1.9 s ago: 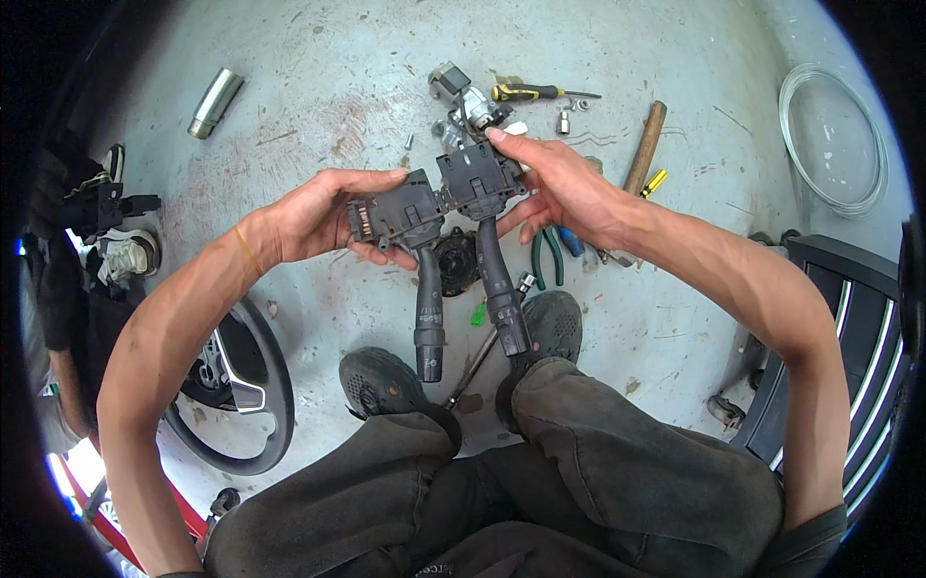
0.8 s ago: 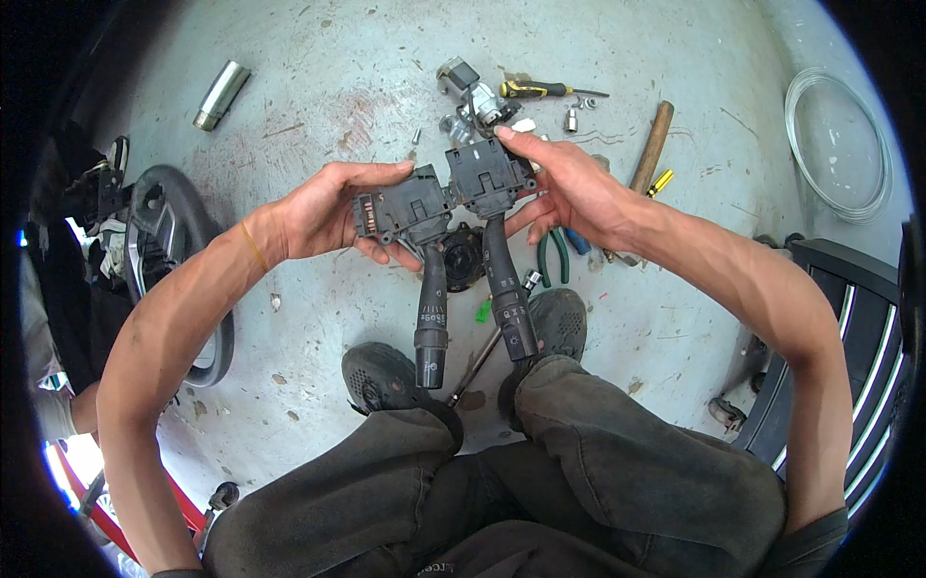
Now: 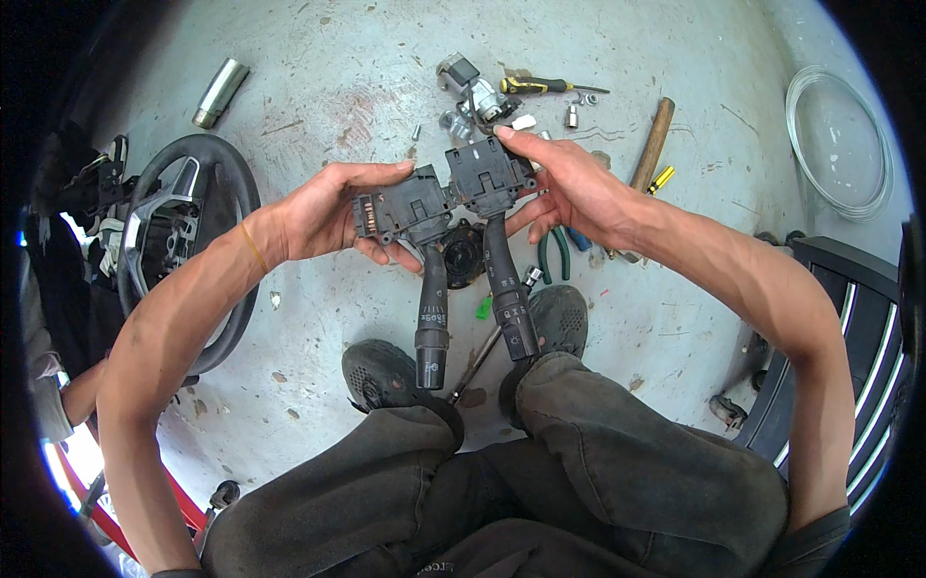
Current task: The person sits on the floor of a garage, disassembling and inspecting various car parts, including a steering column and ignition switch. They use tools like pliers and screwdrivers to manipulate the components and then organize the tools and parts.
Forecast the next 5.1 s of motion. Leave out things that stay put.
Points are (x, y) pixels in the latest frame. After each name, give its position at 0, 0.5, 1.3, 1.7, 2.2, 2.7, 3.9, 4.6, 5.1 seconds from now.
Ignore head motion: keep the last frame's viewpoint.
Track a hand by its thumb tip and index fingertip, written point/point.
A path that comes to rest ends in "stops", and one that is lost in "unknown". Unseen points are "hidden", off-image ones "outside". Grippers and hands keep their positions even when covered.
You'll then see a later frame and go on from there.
black wiper stalk switch with copper contacts: (409, 212) (409, 217) (362, 132) (372, 140) (396, 125) (421, 107) (391, 91) (404, 93) (403, 96)
black light stalk switch with white connector: (488, 179) (487, 181) (506, 120) (518, 140) (540, 97) (574, 67) (572, 63) (582, 60) (580, 62)
left hand: (403, 159)/(432, 200) (403, 163)/(432, 205) (350, 99)/(371, 117) (355, 116)/(374, 126) (381, 139)/(390, 87) (433, 159)/(438, 67) (431, 151)/(392, 45) (443, 159)/(394, 44) (448, 161)/(412, 44)
right hand: (504, 127)/(486, 175) (502, 132)/(488, 179) (530, 92)/(514, 119) (543, 147)/(504, 93) (537, 157)/(527, 50) (530, 135)/(565, 16) (570, 90)/(550, 33) (571, 99)/(548, 42) (571, 103)/(533, 43)

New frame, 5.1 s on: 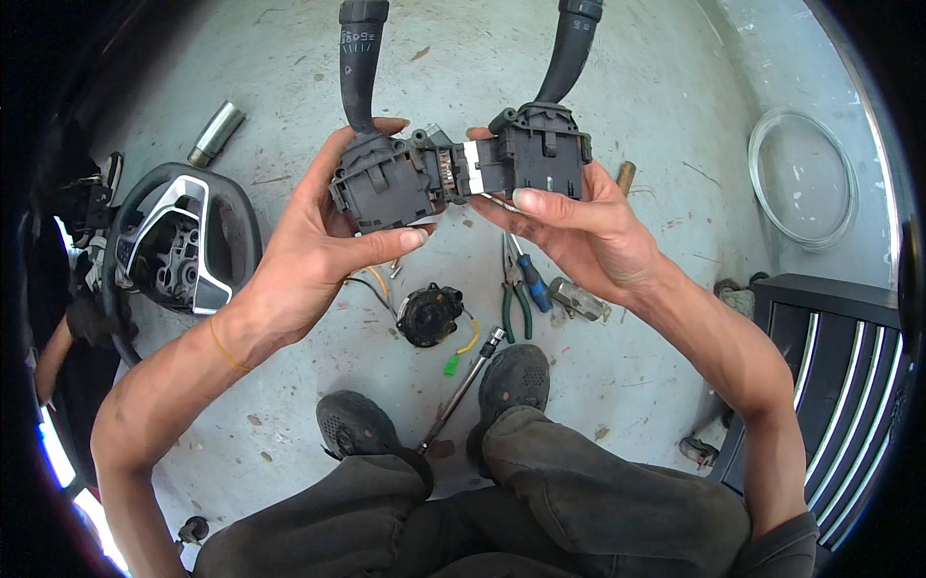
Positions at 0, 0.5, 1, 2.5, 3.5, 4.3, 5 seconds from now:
left hand: (422, 240)/(396, 127) (416, 234)/(401, 131) (411, 235)/(401, 141) (371, 217)/(395, 126) (354, 209)/(395, 125) (350, 201)/(397, 125) (342, 199)/(401, 126)
right hand: (526, 191)/(499, 132) (505, 199)/(505, 138) (503, 201)/(491, 144) (560, 176)/(517, 122) (566, 173)/(516, 127) (571, 160)/(516, 125) (580, 159)/(515, 130)

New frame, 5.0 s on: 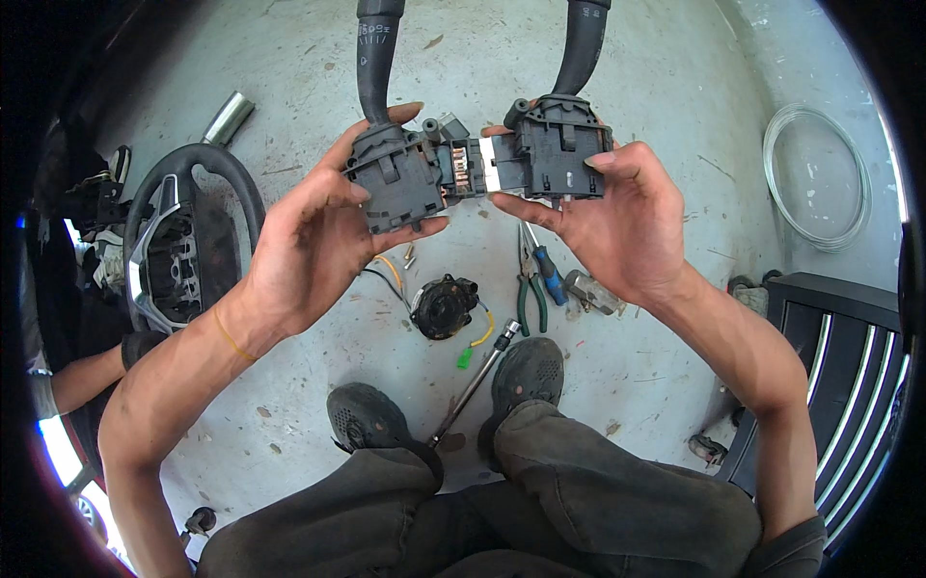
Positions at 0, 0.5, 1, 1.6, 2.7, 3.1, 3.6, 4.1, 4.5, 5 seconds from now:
black wiper stalk switch with copper contacts: (396, 173) (396, 176) (396, 179) (396, 180) (325, 239) (334, 291) (309, 269) (291, 163) (292, 163) (290, 173)
black light stalk switch with white connector: (557, 147) (555, 151) (554, 152) (554, 155) (469, 248) (452, 240) (445, 232) (352, 164) (365, 165) (359, 162)
left hand: (354, 186)/(415, 112) (348, 186)/(412, 116) (349, 190)/(414, 124) (351, 189)/(411, 121) (290, 240)/(321, 223) (303, 322)/(330, 297) (276, 314)/(295, 283) (272, 195)/(280, 175) (272, 188)/(280, 172) (262, 181)/(257, 179)
right hand: (601, 148)/(533, 117) (600, 151)/(529, 120) (597, 155)/(527, 121) (595, 154)/(528, 122) (480, 243)/(463, 232) (456, 235)/(439, 225) (464, 237)/(441, 210) (359, 166)/(357, 146) (378, 163)/(385, 145) (397, 147)/(408, 109)

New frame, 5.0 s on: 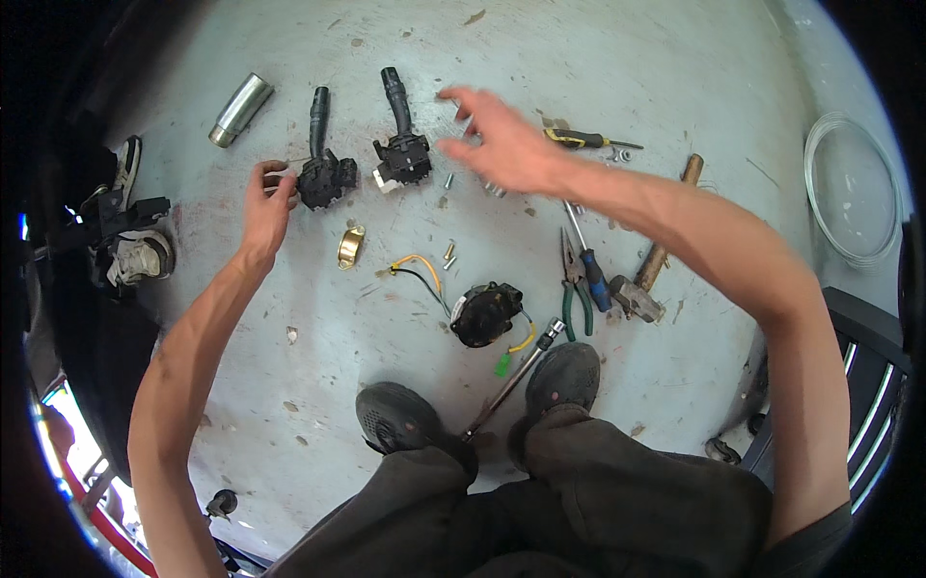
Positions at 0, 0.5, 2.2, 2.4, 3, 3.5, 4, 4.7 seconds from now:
silver ignition lock assembly: (489, 176) (500, 146) (546, 288) (542, 289) (586, 286) (540, 304) (545, 315) (545, 320)
left hand: (292, 172)/(286, 168) (351, 257)/(344, 230) (530, 317)/(523, 222) (537, 310)/(516, 215) (499, 293)/(506, 203) (499, 403)/(535, 277) (506, 399)/(571, 309) (522, 381)/(555, 302)
right hand: (446, 141)/(457, 96) (489, 148)/(517, 135) (544, 209)/(470, 281) (541, 207)/(473, 285) (579, 239)/(522, 331) (541, 341)/(533, 285) (545, 354)/(528, 274) (546, 362)/(553, 281)

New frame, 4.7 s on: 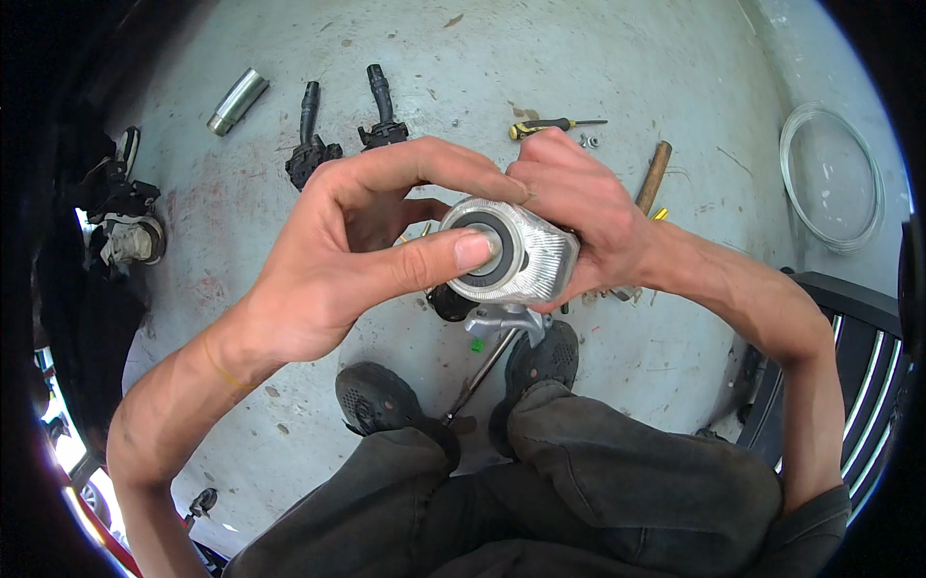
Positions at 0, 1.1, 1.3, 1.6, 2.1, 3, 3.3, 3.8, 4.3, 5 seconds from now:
black light stalk switch with white connector: (383, 131) (383, 131) (383, 131) (383, 131) (383, 131) (388, 149) (394, 149) (383, 152) stops
silver ignition lock assembly: (509, 257) (504, 119) (490, 101) (498, 121) (569, 229) (494, 146) (488, 119) (453, 122) stops
yellow and black screwdriver: (548, 126) (548, 126) (548, 126) (548, 126) (548, 126) (548, 126) (548, 126) (548, 126) (569, 134) (472, 248)
left hand: (476, 259)/(506, 204) (378, 211)/(394, 212) (373, 232)/(386, 230) (385, 195)/(395, 169) (443, 156)/(449, 134) (377, 183)/(393, 131) (396, 179)/(391, 128) (378, 183)/(377, 130) (386, 216)/(403, 169) (455, 285)/(448, 274)
right hand: (514, 300)/(512, 214) (485, 103)/(508, 136) (476, 83)/(500, 110) (487, 109)/(501, 136) (558, 219)/(578, 248) (483, 131)/(503, 153) (476, 105)/(500, 133) (459, 100)/(491, 113) (563, 152)/(555, 133) (558, 218)/(570, 197)

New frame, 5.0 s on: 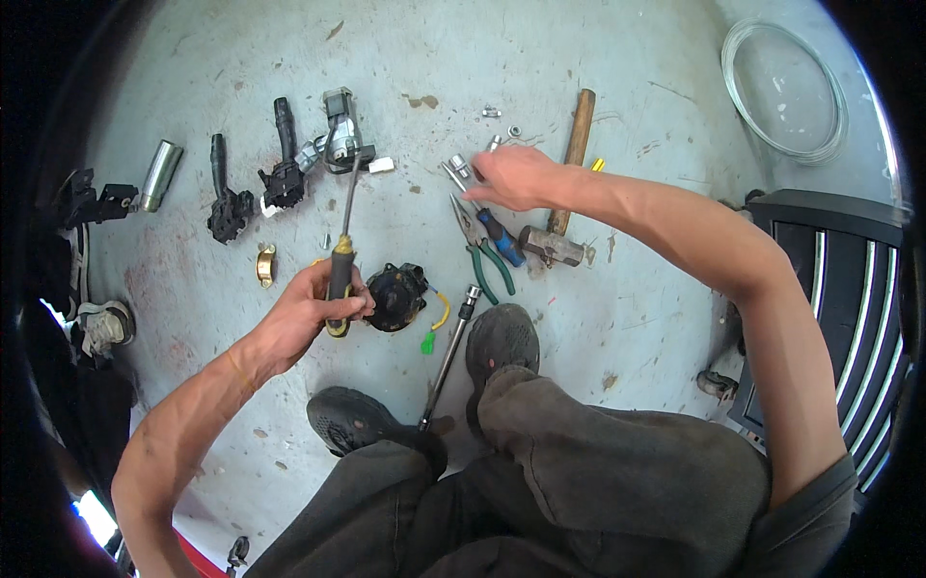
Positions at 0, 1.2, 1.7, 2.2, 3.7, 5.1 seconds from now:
yellow and black screwdriver: (342, 267) (326, 379) stops
chrome socket: (493, 144) (343, 224) (337, 276) (320, 269) (317, 259) (304, 336)
chrome socket: (460, 166) (460, 166) (460, 166) (430, 168) (350, 250) (320, 323)
left hand: (367, 298)/(361, 288) (351, 340)/(350, 326) (333, 258)/(350, 275) (318, 248)/(339, 257) (283, 228)/(342, 232) (320, 295)/(334, 311)
right hand: (475, 197)/(484, 172) (369, 253)/(325, 198) (444, 161)/(435, 137) (445, 186)/(430, 160) (364, 281)/(369, 235) (591, 172)/(586, 146)

